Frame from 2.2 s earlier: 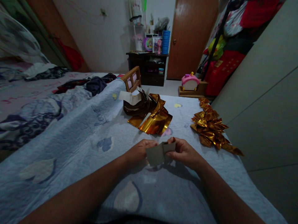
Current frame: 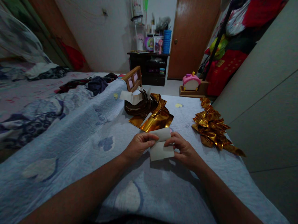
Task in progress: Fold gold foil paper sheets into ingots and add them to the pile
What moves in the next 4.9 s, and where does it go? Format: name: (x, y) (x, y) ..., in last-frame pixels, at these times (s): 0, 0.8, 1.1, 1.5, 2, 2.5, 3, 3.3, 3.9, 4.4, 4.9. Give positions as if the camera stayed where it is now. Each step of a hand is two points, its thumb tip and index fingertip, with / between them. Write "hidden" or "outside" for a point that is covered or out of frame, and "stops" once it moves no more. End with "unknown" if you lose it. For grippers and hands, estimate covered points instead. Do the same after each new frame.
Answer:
gold foil paper sheet with white back: (162, 144) (161, 138) (162, 139) stops
left hand: (158, 143)/(158, 140) (160, 146)/(160, 141) (158, 142)/(161, 141) (161, 146)/(161, 142) (160, 144)/(159, 141) (160, 144)/(154, 131) (161, 142)/(161, 140) stops
right hand: (166, 152)/(164, 149) (165, 148)/(165, 149) (166, 146)/(168, 146) (166, 145)/(171, 137) (168, 142)/(167, 143) (168, 142)/(167, 143) (169, 143)/(170, 146) (169, 144)/(170, 148) (170, 144)/(169, 148) (170, 143)/(170, 146) (169, 144)/(168, 146)

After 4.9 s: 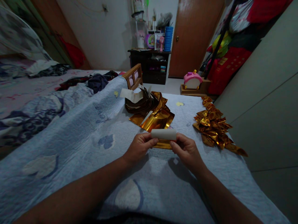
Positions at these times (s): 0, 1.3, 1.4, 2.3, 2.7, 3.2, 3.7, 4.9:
gold foil paper sheet with white back: (163, 139) (164, 137) (164, 137) (163, 139) (162, 144) (163, 146) (165, 147) (162, 151)
left hand: (161, 140)/(162, 139) (159, 140)/(159, 141) (159, 140)/(158, 141) (160, 143)/(159, 137) (158, 147)/(160, 140) (157, 149)/(160, 149) (162, 152)/(162, 155) (158, 156)/(161, 152)
right hand: (170, 142)/(169, 144) (167, 139)/(163, 142) (167, 139)/(164, 142) (167, 142)/(166, 140) (167, 147)/(167, 141) (168, 149)/(166, 142) (168, 147)/(169, 138) (162, 152)/(164, 143)

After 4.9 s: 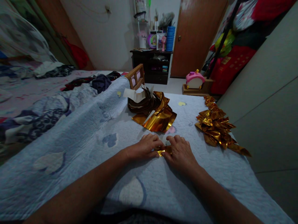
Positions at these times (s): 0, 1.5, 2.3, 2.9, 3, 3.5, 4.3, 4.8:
left hand: (160, 155)/(163, 151) (158, 154)/(157, 151) (160, 162)/(161, 150) (161, 146)/(162, 148) (162, 145)/(163, 147) (155, 143)/(159, 142) (159, 148)/(166, 142) (161, 147)/(161, 149)
right hand: (164, 151)/(166, 142) (162, 152)/(164, 153) (169, 154)/(164, 154) (173, 149)/(170, 149) (174, 148)/(171, 149) (166, 149)/(166, 154) (164, 152)/(165, 153) (171, 146)/(167, 148)

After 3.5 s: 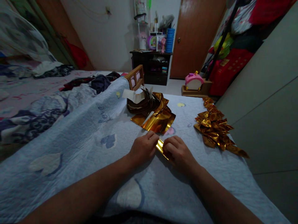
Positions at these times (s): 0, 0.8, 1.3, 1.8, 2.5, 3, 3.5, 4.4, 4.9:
left hand: (154, 144)/(157, 144) (157, 150)/(165, 143) (160, 148)/(160, 151) (162, 151)/(159, 153) (160, 150)/(157, 154) (161, 156)/(162, 156) (163, 152)/(160, 156) (161, 151)/(158, 154) (162, 151)/(158, 153)
right hand: (164, 150)/(164, 155) (162, 153)/(164, 154) (170, 147)/(166, 149) (170, 144)/(166, 145) (168, 156)/(166, 155) (165, 154)/(163, 156) (166, 151)/(166, 154) stops

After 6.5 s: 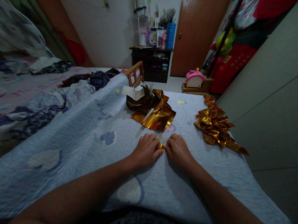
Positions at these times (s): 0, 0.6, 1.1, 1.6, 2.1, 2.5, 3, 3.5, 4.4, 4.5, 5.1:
gold foil paper sheet with white back: (162, 147) (163, 147) (163, 146) (163, 145) (163, 142) (164, 142) (163, 138) (165, 140) (166, 144) (166, 145) (164, 147)
left hand: (163, 149)/(158, 150) (162, 149)/(158, 150) (161, 149)/(158, 150) (160, 148)/(159, 141) (161, 150)/(161, 126) (161, 148)/(163, 128) (166, 147)/(163, 132) (156, 147)/(166, 140) (164, 155)/(167, 156) (164, 155)/(167, 155) (164, 156)/(165, 157)
right hand: (166, 145)/(167, 149) (166, 146)/(166, 148) (165, 147)/(167, 144) (172, 143)/(171, 141) (166, 150)/(167, 139) (169, 147)/(167, 144) (166, 145)/(165, 139) (169, 140)/(170, 134) (169, 144)/(167, 132) (169, 144)/(168, 132) (169, 149)/(166, 152)

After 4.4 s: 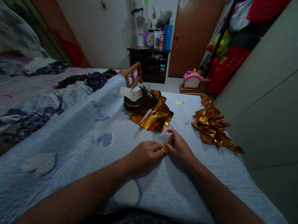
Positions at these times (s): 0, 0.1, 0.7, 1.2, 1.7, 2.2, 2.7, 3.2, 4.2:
gold foil paper sheet with white back: (163, 145) (164, 145) (162, 147) (161, 150) stops
left hand: (162, 156)/(165, 156) (162, 155)/(165, 156) (162, 157)/(163, 157) (160, 155)/(159, 155) (156, 154)/(156, 154) (155, 153)/(155, 153) (156, 151)/(155, 152) stops
right hand: (167, 145)/(165, 132) (167, 144)/(165, 133) (167, 149)/(164, 153) (163, 154)/(162, 157) (160, 155)/(161, 156) (162, 152)/(163, 155) (162, 150)/(162, 152) stops

